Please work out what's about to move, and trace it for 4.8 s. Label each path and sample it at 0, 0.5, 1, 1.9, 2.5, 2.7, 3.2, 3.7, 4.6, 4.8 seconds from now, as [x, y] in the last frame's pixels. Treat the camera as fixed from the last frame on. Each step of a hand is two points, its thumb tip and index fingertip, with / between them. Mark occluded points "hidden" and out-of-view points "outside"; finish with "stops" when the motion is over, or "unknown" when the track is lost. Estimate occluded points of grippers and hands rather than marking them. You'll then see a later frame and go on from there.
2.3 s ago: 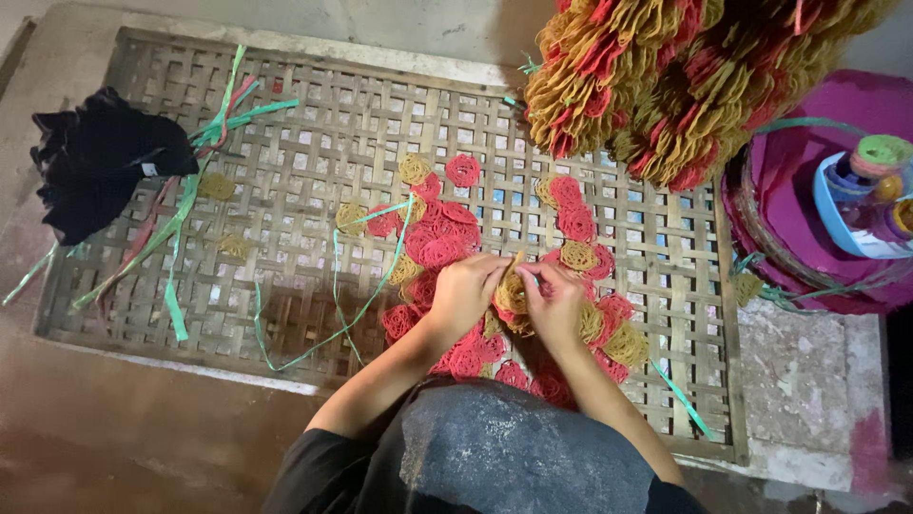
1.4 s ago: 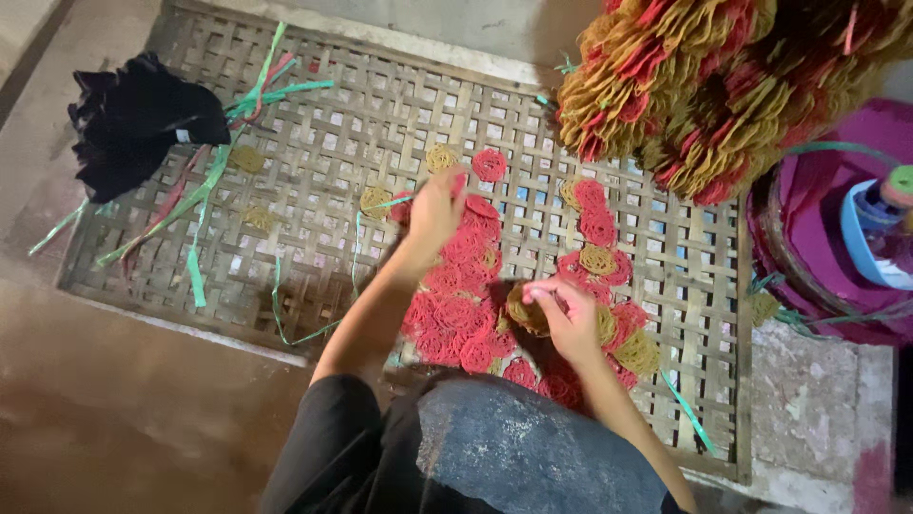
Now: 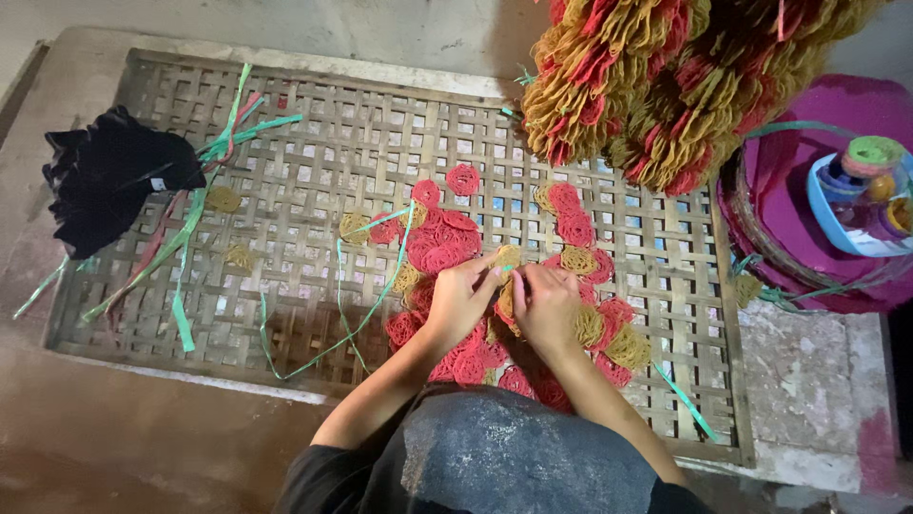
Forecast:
green string with threaded crackers: [509, 303] [502, 307] [509, 311] [512, 324] [511, 323] [507, 319] [497, 310] [495, 312] [509, 319] [502, 321]
yellow round cracker: [505, 257] [506, 269] [479, 275] [496, 275] stops
red round cracker: hidden hidden hidden hidden hidden hidden [465, 275] [483, 285] [508, 311] hidden
left hand: [499, 270]/[499, 250] [500, 284]/[496, 254] [465, 290]/[464, 276] [477, 292]/[478, 282] [460, 264]/[459, 236] [439, 250]/[442, 222] [458, 275]/[461, 261] [470, 293]/[483, 276] [456, 343]/[475, 304] [438, 319]/[456, 288]
right hand: [515, 275]/[521, 278] [508, 280]/[514, 282] [516, 291]/[512, 287] [516, 306]/[520, 307] [517, 309]/[519, 309] [507, 304]/[509, 304] [485, 292]/[494, 292] [486, 294]/[495, 293] [519, 304]/[513, 295] [503, 310]/[500, 306]

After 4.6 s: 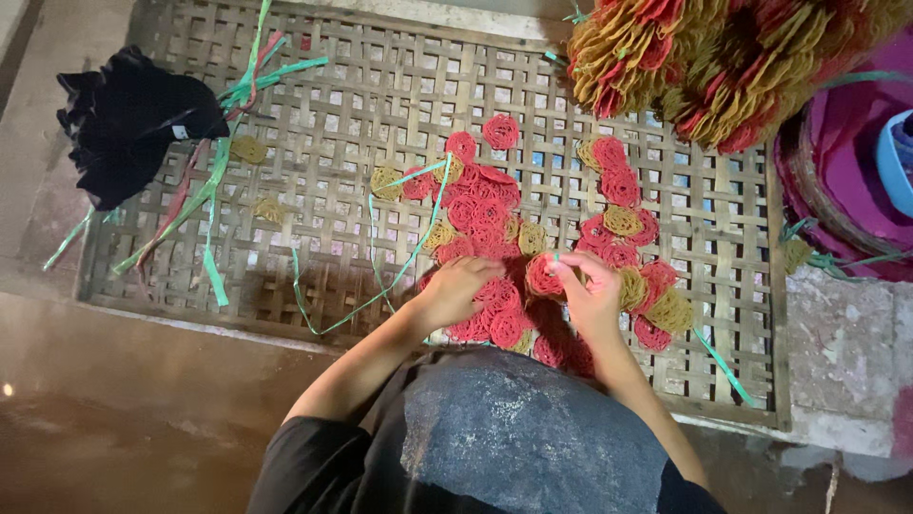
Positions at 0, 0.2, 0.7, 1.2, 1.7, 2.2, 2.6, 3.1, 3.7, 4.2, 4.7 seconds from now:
green string with threaded crackers: [545, 281] [537, 284] [523, 282] [520, 282] [520, 281] [535, 278] [541, 275] [527, 273] [521, 272] [517, 276] [528, 275]
red round cracker: hidden hidden [498, 253] [502, 252] [513, 256] [532, 265] [540, 271] hidden hidden hidden hidden
red round cracker: hidden hidden hidden hidden hidden hidden hidden [489, 232] [509, 236] [509, 248] [527, 267]
left hand: [486, 304]/[507, 266] [466, 279]/[485, 249] [490, 250]/[503, 230] [493, 253]/[504, 235] [501, 259]/[510, 249] [519, 258]/[524, 252] [495, 243]/[514, 200] [492, 227]/[501, 203] [502, 247]/[504, 208] [494, 255]/[502, 249] [522, 248]/[522, 242]
right hand: [555, 266]/[550, 256] [538, 272]/[535, 267] [516, 261]/[520, 260] [515, 270]/[520, 263] [517, 265]/[522, 257] [553, 254]/[554, 234] [550, 257]/[546, 250] [516, 256]/[521, 260] [516, 254]/[524, 253] [513, 262]/[519, 256] [527, 258]/[533, 250]

